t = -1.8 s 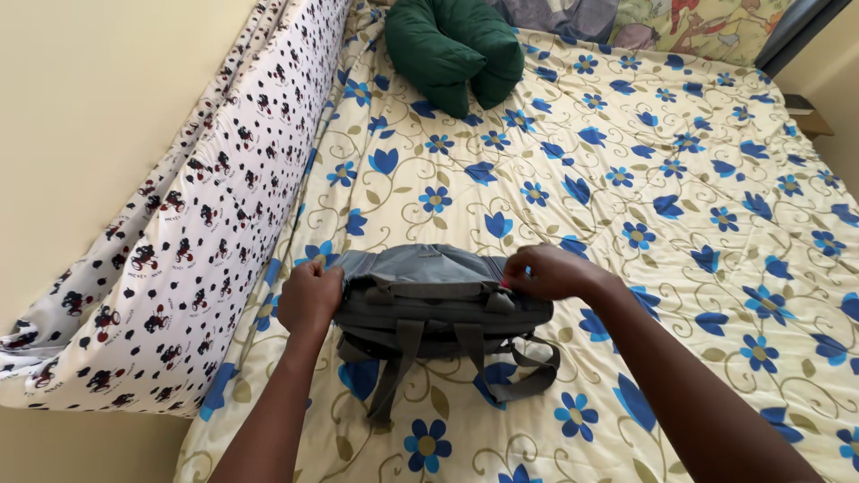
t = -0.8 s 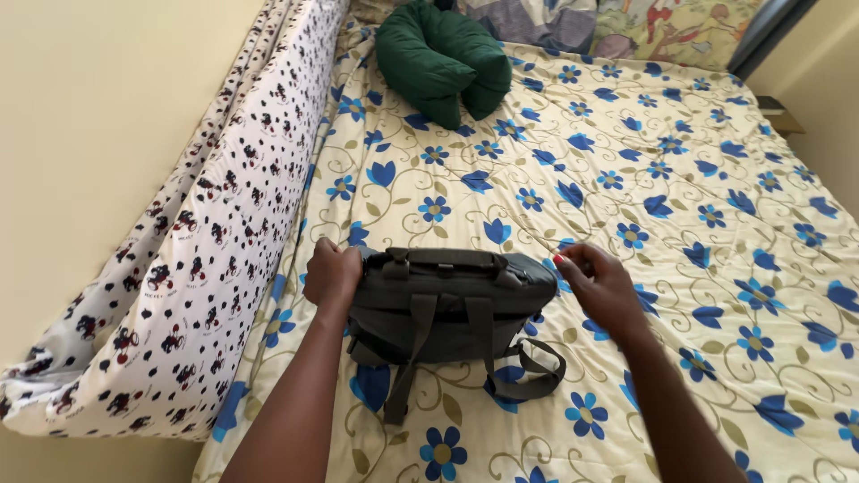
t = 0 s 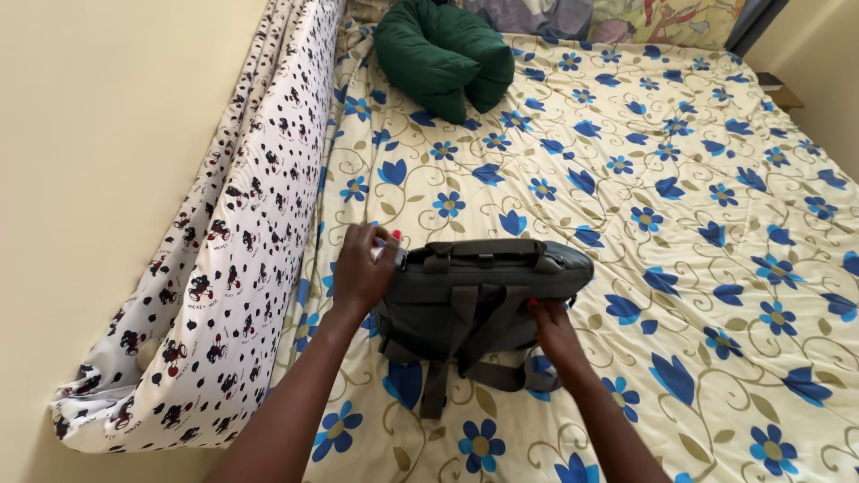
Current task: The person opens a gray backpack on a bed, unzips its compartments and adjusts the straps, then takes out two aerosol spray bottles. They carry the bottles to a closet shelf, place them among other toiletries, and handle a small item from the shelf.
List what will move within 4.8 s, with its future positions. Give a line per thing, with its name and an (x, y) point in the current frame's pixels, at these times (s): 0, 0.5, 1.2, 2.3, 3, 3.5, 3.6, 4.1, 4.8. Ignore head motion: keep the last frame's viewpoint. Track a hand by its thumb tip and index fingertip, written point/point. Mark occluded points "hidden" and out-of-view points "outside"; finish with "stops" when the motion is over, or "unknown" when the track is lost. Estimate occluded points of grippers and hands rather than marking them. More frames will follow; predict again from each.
left hand: (398, 238)/(387, 240) (497, 284)/(474, 228) (496, 279)/(465, 241) (461, 314)/(462, 310) (465, 318)/(462, 314) (386, 314)/(381, 311) (379, 315)/(376, 310) (373, 294)/(370, 274) (439, 277)/(433, 265)
right hand: (538, 309)/(532, 307) (562, 310)/(572, 297) (501, 325)/(504, 318) (489, 321)/(481, 314) (501, 321)/(502, 313) (515, 325)/(517, 314) (513, 331)/(519, 316) (570, 301)/(577, 294) (534, 252)/(554, 254)

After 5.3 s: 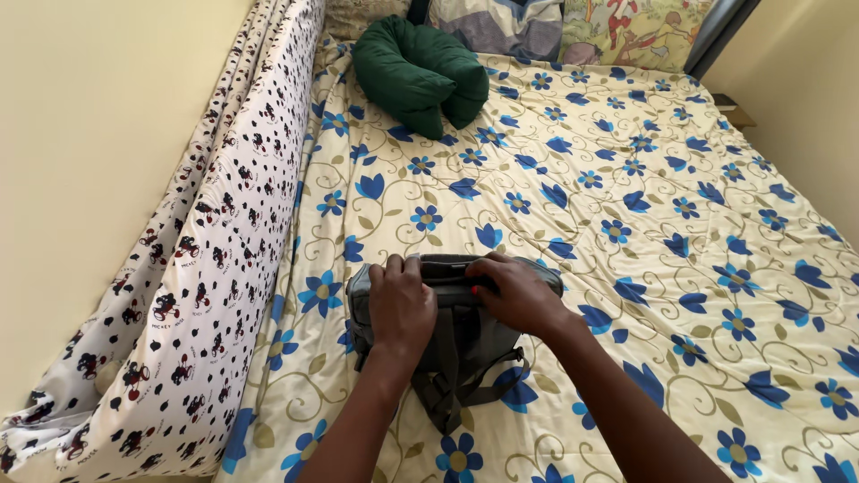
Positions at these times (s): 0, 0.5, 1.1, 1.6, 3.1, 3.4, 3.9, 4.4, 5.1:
left hand: (424, 284)/(417, 268) (420, 284)/(426, 262) (448, 331)/(457, 314) (457, 320)/(452, 290) (451, 339)/(439, 339) (456, 316)/(451, 314) (464, 306)/(467, 307) (465, 304)/(466, 302) (455, 300)/(464, 294)
right hand: (478, 290)/(470, 273) (479, 280)/(470, 269) (494, 285)/(485, 276) (471, 279)/(468, 263) (453, 288)/(459, 280) (460, 297)/(459, 285) (472, 288)/(463, 278) (466, 276)/(466, 276) (470, 290)/(467, 285)

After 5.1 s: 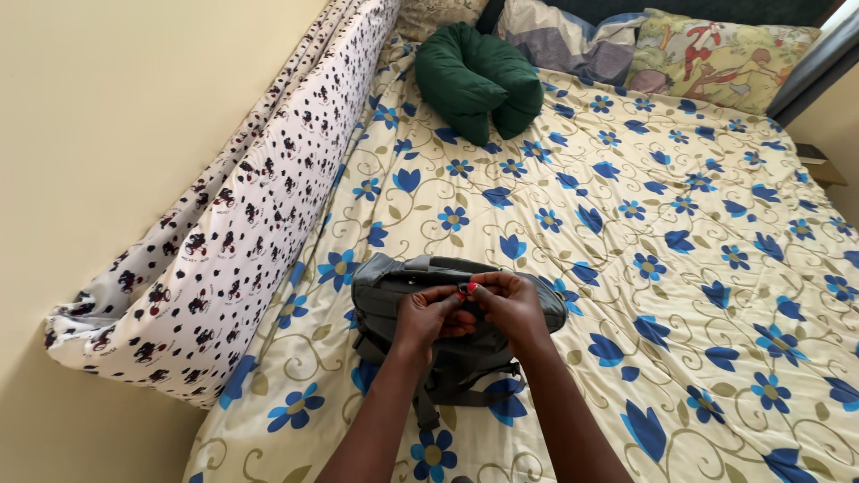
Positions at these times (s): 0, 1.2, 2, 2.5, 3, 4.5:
left hand: (458, 294)/(467, 291) (462, 287)/(470, 287) (464, 290)/(474, 289) (459, 279)/(463, 301) (442, 291)/(441, 280) (411, 299)/(409, 271)
right hand: (474, 288)/(472, 283) (474, 278)/(472, 277) (471, 288)/(471, 286) (474, 297)/(467, 287) (471, 323)/(465, 313) (467, 331)/(462, 313)

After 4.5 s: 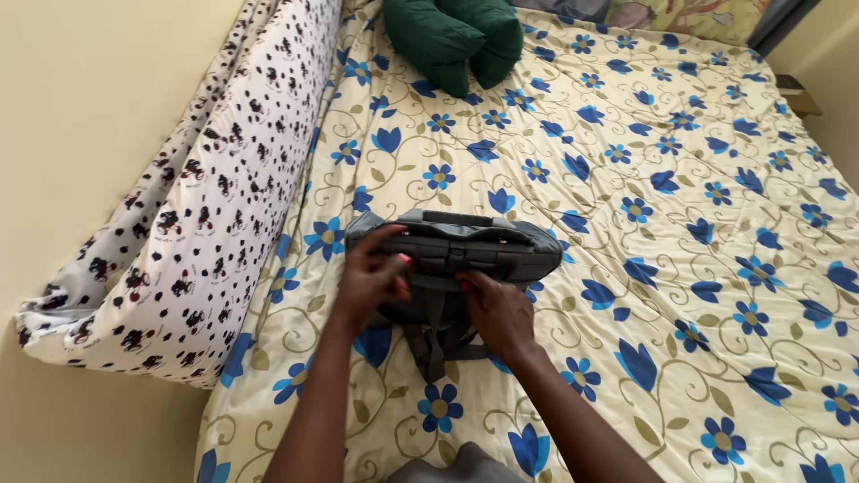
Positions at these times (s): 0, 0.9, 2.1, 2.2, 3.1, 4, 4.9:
gray backpack: (447, 274) (448, 279) (458, 275) (463, 269) (462, 263) (450, 270) (445, 265)
left hand: (403, 261)/(399, 232) (430, 299)/(430, 294) (467, 225)/(473, 197) (473, 205)/(481, 182) (454, 205)/(461, 181) (402, 321)/(393, 320) (427, 285)/(402, 259)
right hand: (464, 288)/(458, 270) (500, 303)/(508, 288) (503, 228)/(489, 199) (540, 173)/(514, 178) (458, 229)/(476, 153) (469, 185)/(484, 159) (462, 191)/(483, 164)

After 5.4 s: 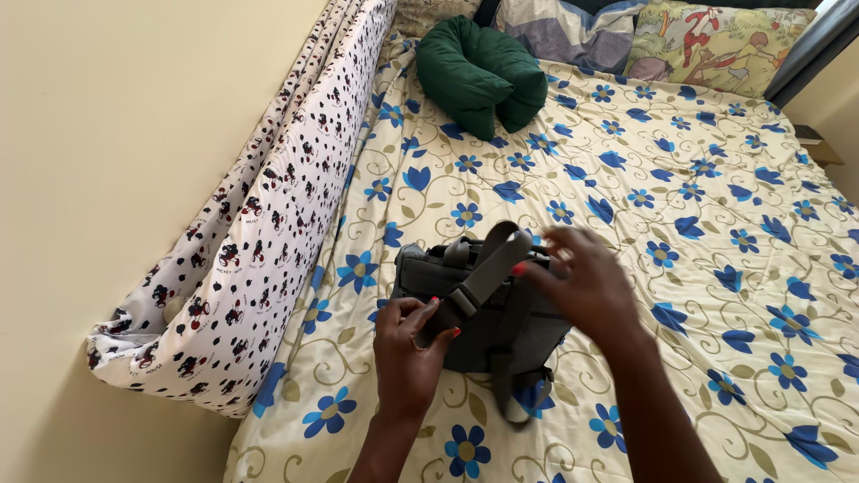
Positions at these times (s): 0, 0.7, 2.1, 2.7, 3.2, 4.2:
left hand: (454, 333)/(436, 299) (440, 343)/(438, 330) (444, 333)/(447, 331) (438, 356)/(416, 336) (501, 414)/(479, 368) (504, 367)/(487, 348)
right hand: (522, 272)/(546, 239) (459, 358)/(438, 322) (458, 348)/(435, 304) (496, 350)/(518, 360) (535, 298)/(525, 294) (562, 266)/(566, 283)

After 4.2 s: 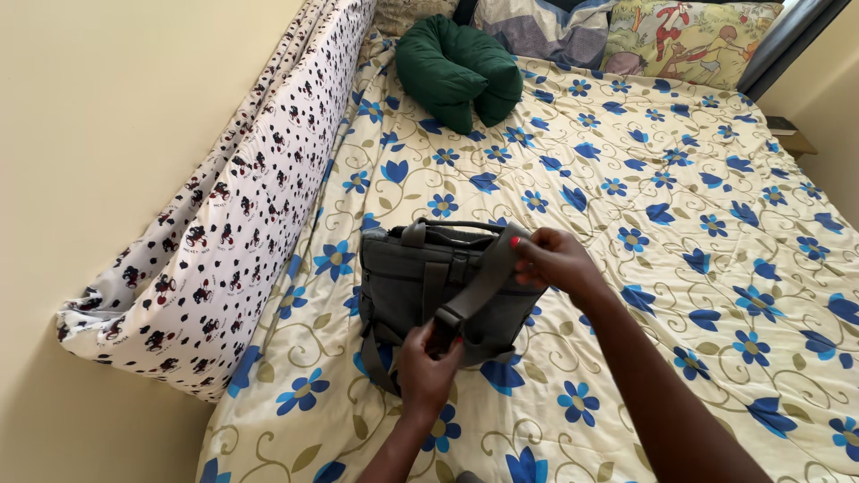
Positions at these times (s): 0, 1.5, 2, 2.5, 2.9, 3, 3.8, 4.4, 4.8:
gray backpack: (454, 293) (452, 294) (454, 290) (452, 293) (454, 292) (455, 292) (473, 294) (494, 283) (480, 284)
left hand: (463, 340)/(448, 323) (461, 422)/(449, 389) (459, 381)/(469, 378) (465, 396)/(470, 392) (435, 293)/(432, 287) (443, 275)/(441, 273) (446, 183)/(472, 205) (527, 139)/(553, 175) (456, 173)/(474, 187)
right hand: (516, 242)/(521, 258) (490, 427)/(466, 400) (487, 391)/(459, 366) (493, 389)/(458, 365) (499, 225)/(504, 210) (489, 232)/(496, 216) (482, 201)/(477, 206) (568, 146)/(524, 168) (485, 167)/(455, 190)

